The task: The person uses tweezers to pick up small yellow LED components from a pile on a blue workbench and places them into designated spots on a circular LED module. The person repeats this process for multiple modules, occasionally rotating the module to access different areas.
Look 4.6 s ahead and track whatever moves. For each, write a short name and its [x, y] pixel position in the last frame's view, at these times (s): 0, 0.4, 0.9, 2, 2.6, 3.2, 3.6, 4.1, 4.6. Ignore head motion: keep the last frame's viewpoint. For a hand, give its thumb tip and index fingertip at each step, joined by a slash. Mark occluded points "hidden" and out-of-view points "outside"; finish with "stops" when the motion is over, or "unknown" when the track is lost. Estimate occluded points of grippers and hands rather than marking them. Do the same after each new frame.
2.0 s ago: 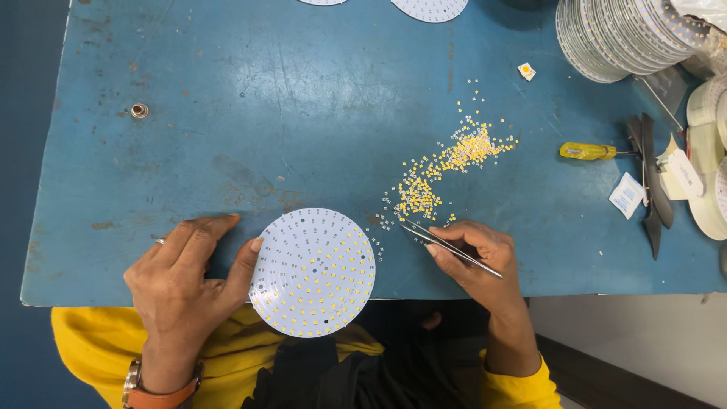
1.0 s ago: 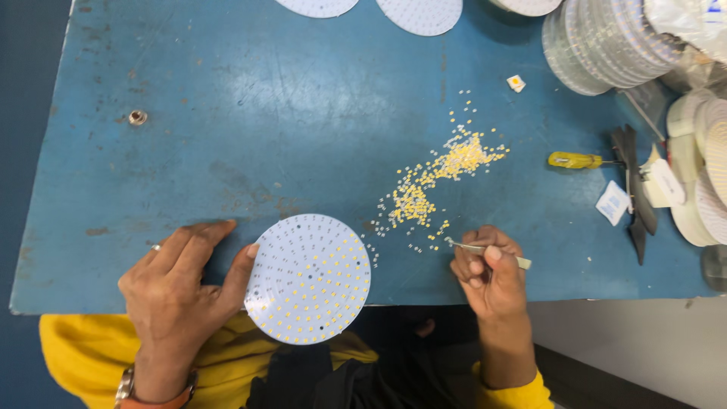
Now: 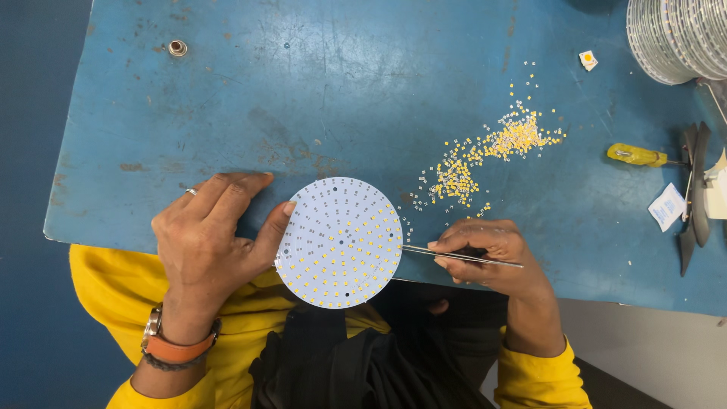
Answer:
metal tweezers: [463, 257] [489, 242] [491, 239] [464, 319] [569, 273] [693, 174] [523, 222] [495, 251] [553, 186]
round white LED board: [340, 242] [331, 240] [346, 235] [346, 169] [361, 191] [352, 220] [345, 221] [344, 224] [348, 217]
pile of yellow LED chips: [485, 155] [485, 155] [485, 155] [485, 155] [485, 155] [485, 155] [513, 162] [511, 167] [512, 140]
left hand: [287, 199]/[266, 182] [264, 202]/[242, 176] [220, 305]/[237, 246] outside/[308, 15] outside/[402, 38] [427, 56]/[421, 89] [411, 66]/[408, 91] [411, 76]/[404, 92] [409, 72]/[402, 84]
right hand: [440, 264]/[436, 250] [474, 236]/[464, 221] [480, 229]/[466, 216] [446, 323]/[428, 310] [552, 263]/[547, 238] [695, 152]/[684, 135] [512, 210]/[497, 191] [481, 263]/[458, 258] [538, 170]/[523, 152]

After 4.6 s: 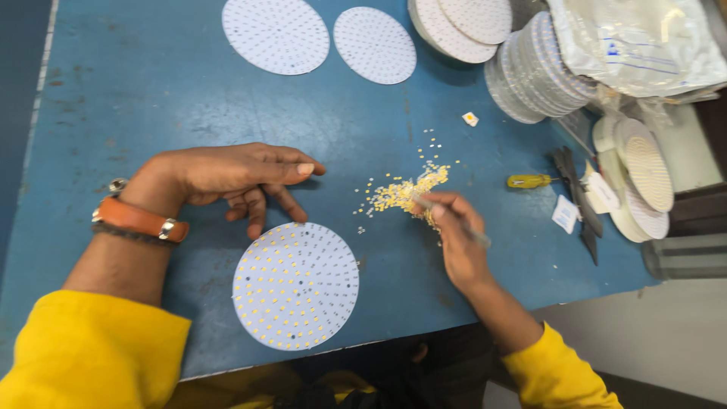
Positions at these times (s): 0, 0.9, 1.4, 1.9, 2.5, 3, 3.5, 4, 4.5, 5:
metal tweezers: [452, 219] [427, 336] [424, 322] [357, 340] [347, 343] [406, 308] [417, 299] [417, 298] [415, 302] [387, 318]
round white LED board: [296, 285] [294, 293] [298, 293] [291, 289] [297, 294] [291, 301] [296, 316] [297, 318] [300, 315] [304, 310]
pile of yellow LED chips: [411, 193] [394, 214] stops
left hand: [311, 165]/[317, 171] [300, 172]/[309, 173] [304, 176]/[316, 175] [292, 174]/[295, 173] [291, 175]/[291, 174] [295, 176]/[294, 183] [325, 205]/[326, 202] stops
right hand: [437, 210]/[424, 199] [407, 333]/[408, 317] [404, 313]/[410, 301] [336, 331]/[343, 320] [324, 333]/[335, 322] [384, 297]/[390, 287] [393, 287]/[397, 274] [393, 287]/[397, 273] [393, 294]/[394, 284] [369, 325]/[365, 308]

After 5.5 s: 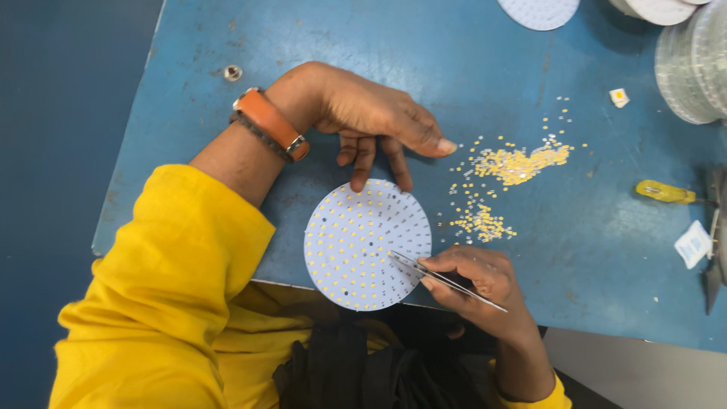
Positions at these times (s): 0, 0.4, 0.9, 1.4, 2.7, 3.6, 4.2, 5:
metal tweezers: [449, 282] [501, 261] [500, 262] [467, 298] [495, 317] [496, 319] [462, 302] [504, 288]
left hand: [444, 148]/[430, 144] [449, 153]/[428, 147] [447, 156]/[431, 146] [438, 148]/[430, 145] [428, 152]/[421, 144] stops
right hand: [428, 285]/[429, 265] [479, 244]/[486, 232] [476, 244]/[483, 230] [444, 296]/[444, 279] [470, 311]/[476, 295] [471, 314]/[473, 297] [440, 299]/[440, 284] [481, 275]/[489, 263]

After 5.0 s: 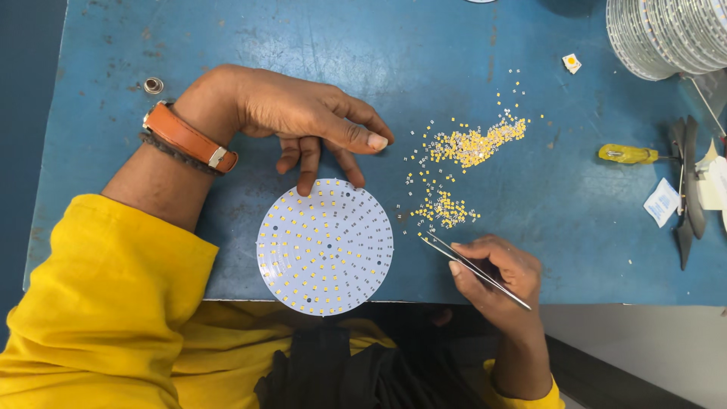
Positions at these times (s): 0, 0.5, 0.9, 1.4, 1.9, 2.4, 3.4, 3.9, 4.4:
metal tweezers: [477, 272] [469, 273] [442, 298] [491, 268] [478, 276] [479, 277] [419, 317] [474, 263] [455, 262]
right hand: [453, 261]/[459, 248] [445, 268]/[451, 251] [416, 299]/[415, 279] [466, 259]/[471, 243] [452, 273]/[458, 253] [454, 273]/[457, 253] [394, 302]/[403, 291] [449, 245]/[458, 236] [432, 253]/[441, 236]

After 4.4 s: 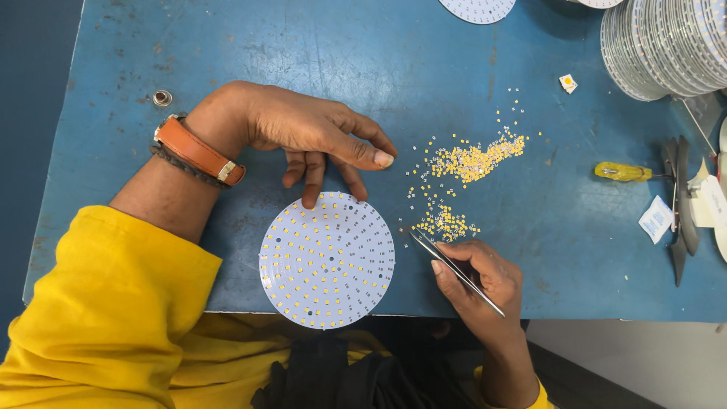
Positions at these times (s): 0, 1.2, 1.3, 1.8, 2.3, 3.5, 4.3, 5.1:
metal tweezers: [458, 273] [457, 281] [452, 278] [444, 300] [385, 340] [472, 271] [472, 275] [521, 282]
left hand: [386, 168]/[386, 151] [390, 168]/[385, 149] [389, 170]/[385, 150] [385, 161]/[387, 148] [376, 155]/[372, 144] [378, 148]/[381, 139] [375, 149]/[379, 140] [391, 145]/[383, 134]
right hand: [435, 263]/[444, 247] [436, 263]/[448, 252] [431, 261]/[444, 248] [425, 281]/[435, 276] [368, 319]/[377, 314] [451, 255]/[458, 244] [451, 261]/[457, 251] [524, 271]/[512, 279]

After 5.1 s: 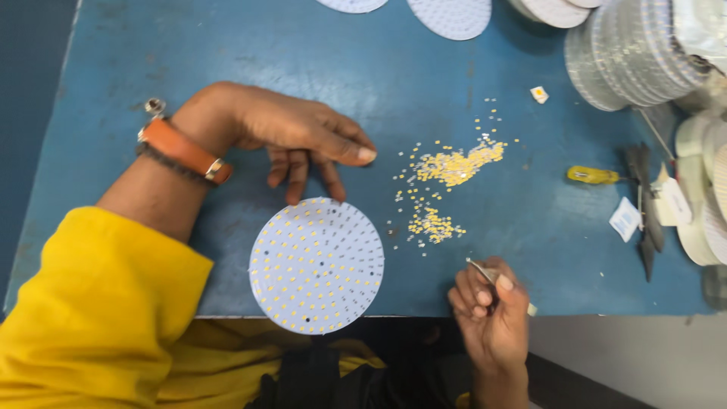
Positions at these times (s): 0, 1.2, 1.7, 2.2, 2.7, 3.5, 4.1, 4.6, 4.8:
metal tweezers: [500, 286] [438, 308] [438, 310] [412, 340] [374, 353] [457, 293] [453, 305] stops
right hand: [502, 276]/[492, 284] [417, 296]/[425, 282] [416, 295]/[428, 285] [395, 322]/[404, 320] [360, 332]/[369, 329] [442, 275]/[455, 266] [432, 288]/[443, 282] [426, 288]/[437, 279] [432, 290]/[441, 282]

